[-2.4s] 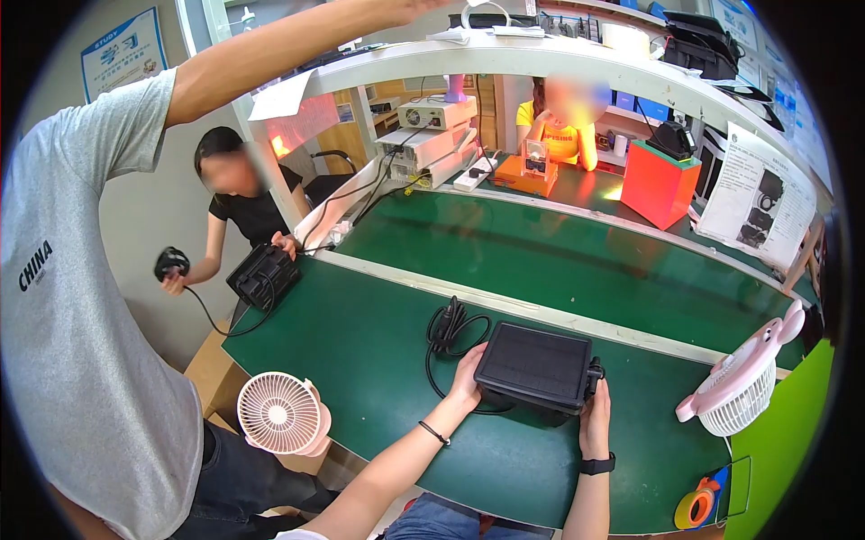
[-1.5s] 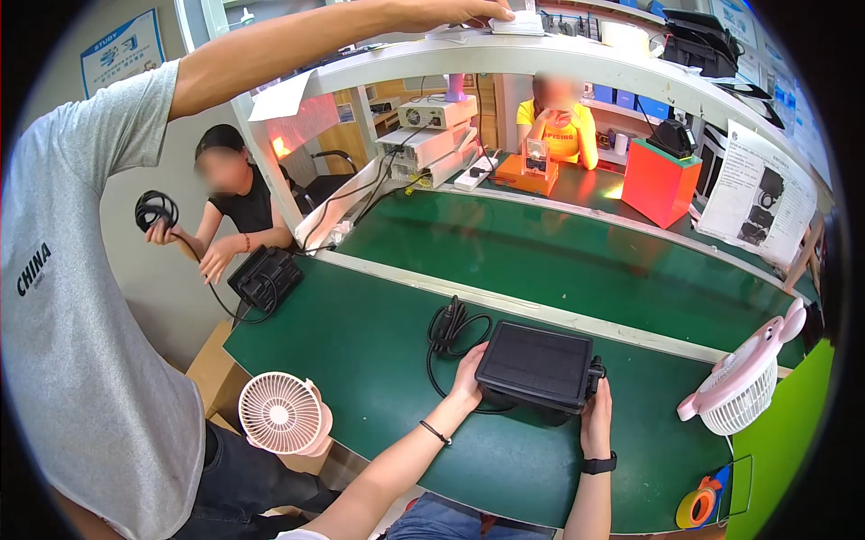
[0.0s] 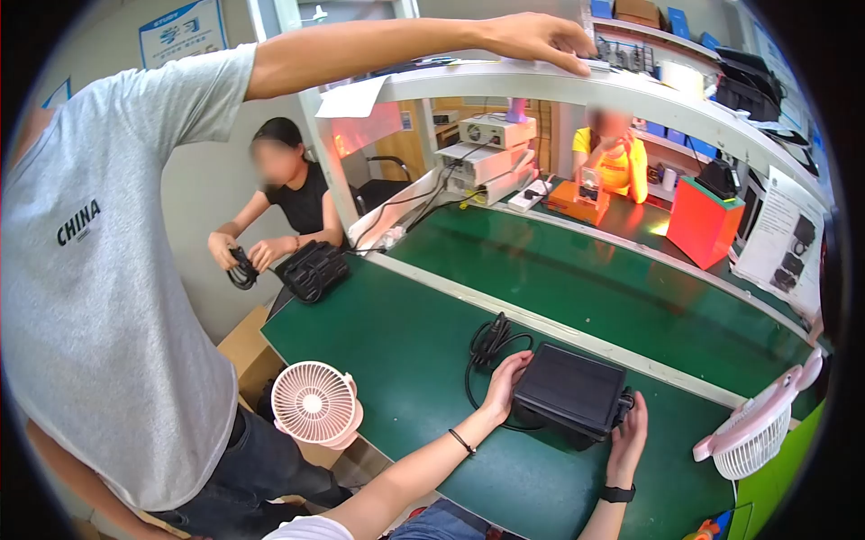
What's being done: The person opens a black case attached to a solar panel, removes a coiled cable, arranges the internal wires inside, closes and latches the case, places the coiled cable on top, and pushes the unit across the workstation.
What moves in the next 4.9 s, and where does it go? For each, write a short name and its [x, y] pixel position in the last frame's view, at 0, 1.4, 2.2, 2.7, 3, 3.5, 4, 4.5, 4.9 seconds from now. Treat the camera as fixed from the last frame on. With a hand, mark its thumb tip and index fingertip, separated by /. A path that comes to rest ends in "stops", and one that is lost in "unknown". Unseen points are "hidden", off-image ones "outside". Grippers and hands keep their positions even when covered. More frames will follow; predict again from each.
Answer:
left hand: [517, 359]/[529, 351] [524, 365]/[539, 356] [534, 368]/[544, 363] stops

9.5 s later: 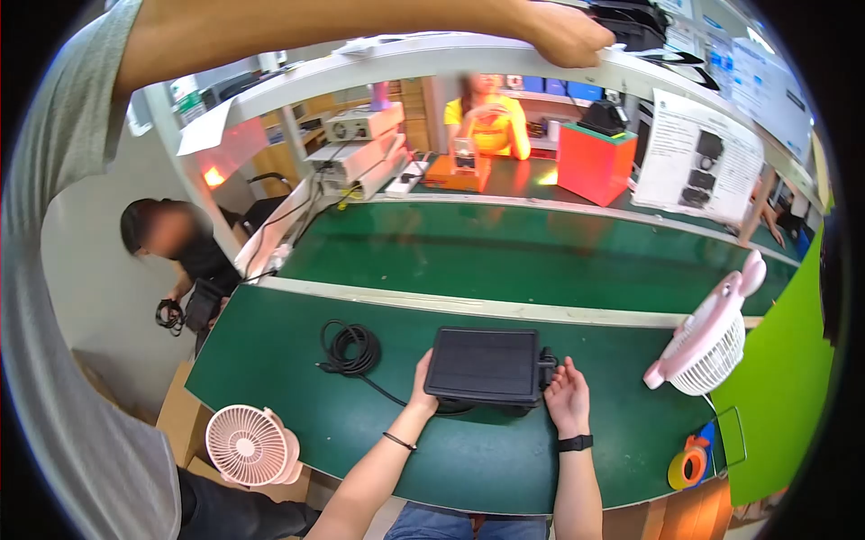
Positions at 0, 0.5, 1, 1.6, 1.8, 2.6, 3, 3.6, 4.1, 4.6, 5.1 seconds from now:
left hand: [439, 355]/[449, 346] [438, 353]/[451, 347] [438, 353]/[451, 348] [438, 351]/[451, 346] [436, 351]/[448, 344] [422, 451]/[441, 449] outside outside outside [429, 354]/[422, 327] [435, 363]/[442, 333]

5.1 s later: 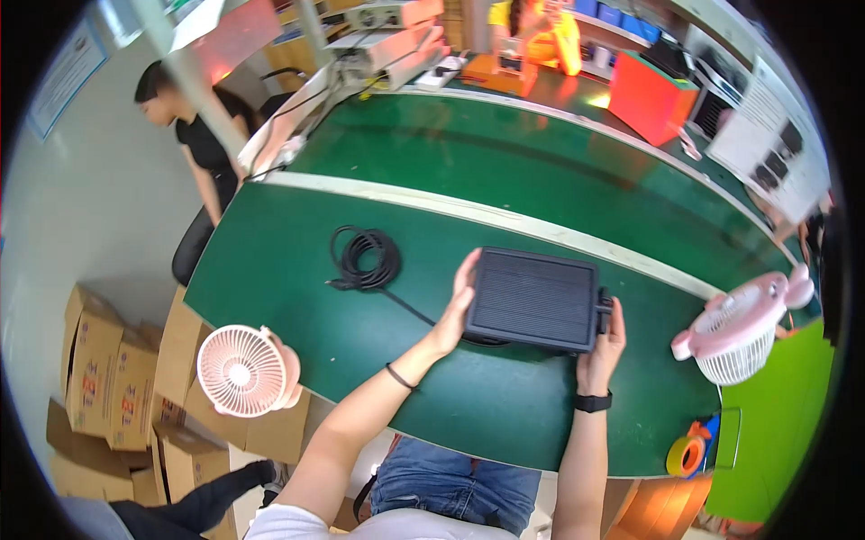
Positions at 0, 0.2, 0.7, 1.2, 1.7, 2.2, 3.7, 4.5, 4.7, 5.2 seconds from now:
black case with solar panel: [534, 301] [523, 301] [532, 302] [548, 311] [556, 305] [556, 302] [540, 299] stops
coiled black cable: [368, 258] [368, 258] [368, 258] [414, 252] [497, 252] [560, 287] [550, 287] stops
left hand: [468, 287]/[476, 250] [472, 285]/[479, 249] [368, 287]/[354, 273] [392, 265]/[372, 237] [487, 309]/[488, 259] [557, 350]/[574, 331] [545, 350]/[567, 330] [548, 345]/[561, 333] stops
right hand: [600, 316]/[607, 297] [605, 316]/[611, 300] [618, 312]/[609, 284] [603, 333]/[597, 287] [587, 334]/[595, 286] [571, 354]/[588, 333] [597, 333]/[610, 318] [553, 354]/[572, 342] [554, 352]/[573, 337] [561, 351]/[574, 345]

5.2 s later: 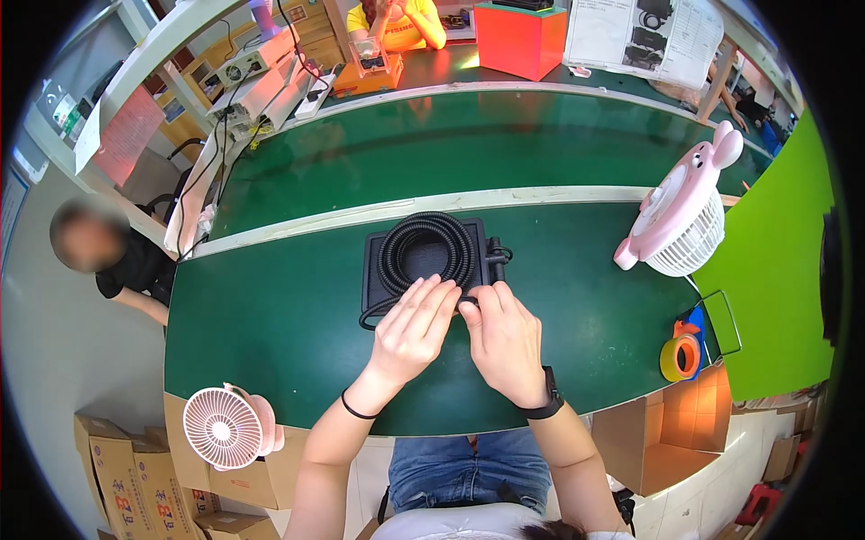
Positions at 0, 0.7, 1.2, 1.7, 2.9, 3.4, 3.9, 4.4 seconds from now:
black case with solar panel: [426, 269] [426, 269] [426, 269] [425, 263] [435, 266] [415, 273] [414, 274] [377, 273]
coiled black cable: [426, 255] [423, 257] [416, 259] [346, 248] [290, 270] [356, 302] [407, 250] [379, 242]
left hand: [448, 306]/[455, 289] [435, 310]/[439, 299] [421, 309]/[417, 273] [344, 268]/[325, 257] [312, 301]/[272, 290] [404, 340]/[385, 332] [484, 302]/[483, 264] [449, 267]/[448, 258]
right hand: [462, 309]/[475, 299] [445, 314]/[465, 321] [449, 301]/[462, 280] [398, 310]/[399, 266] [451, 292]/[455, 239] [415, 313]/[408, 291] [495, 252]/[495, 231] [491, 255]/[482, 244]

